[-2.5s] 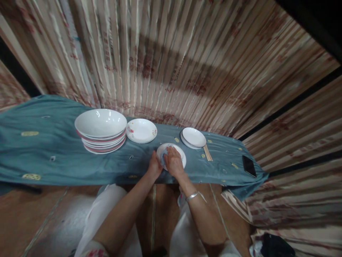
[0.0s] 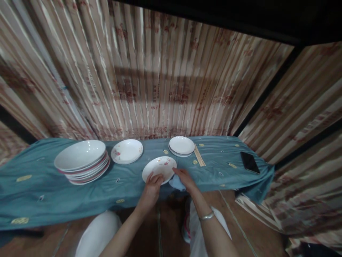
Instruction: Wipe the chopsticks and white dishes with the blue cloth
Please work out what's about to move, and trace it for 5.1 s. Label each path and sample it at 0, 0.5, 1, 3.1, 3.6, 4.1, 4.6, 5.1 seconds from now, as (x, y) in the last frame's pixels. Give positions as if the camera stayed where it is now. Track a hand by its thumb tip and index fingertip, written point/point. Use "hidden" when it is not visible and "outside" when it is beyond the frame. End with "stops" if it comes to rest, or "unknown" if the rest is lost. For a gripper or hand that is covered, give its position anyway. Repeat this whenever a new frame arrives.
small white floral plate: (159, 170) (170, 160) (182, 147) stops
blue cloth: (177, 183) (185, 179) (189, 167) (183, 163) (162, 170) (139, 177) stops
left hand: (158, 183)/(166, 181) (163, 174)/(150, 163) (176, 153)/(171, 146) (177, 150)/(167, 144) (154, 164)/(145, 157) (130, 166)/(125, 163) (129, 165)/(120, 162) (129, 166)/(120, 162)
right hand: (174, 166)/(174, 170) (185, 166)/(182, 169) (192, 155)/(188, 156) (186, 153)/(185, 152) (163, 158)/(160, 160) (140, 165)/(141, 157) (137, 163)/(137, 157) (135, 163)/(135, 163)

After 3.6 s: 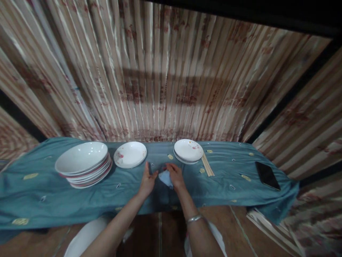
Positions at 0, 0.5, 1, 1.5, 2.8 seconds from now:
blue cloth: (166, 178) (140, 183) (138, 182) (138, 182) (167, 203)
small white floral plate: (130, 153) (130, 153) (130, 155) (131, 156) (150, 174)
left hand: (157, 170)/(148, 161) (132, 172)/(127, 167) (131, 171)/(122, 166) (131, 171)/(123, 166) (141, 184)/(141, 179)
right hand: (167, 165)/(164, 167) (142, 171)/(144, 162) (139, 168)/(140, 162) (138, 168)/(137, 168) (162, 184)/(160, 181)

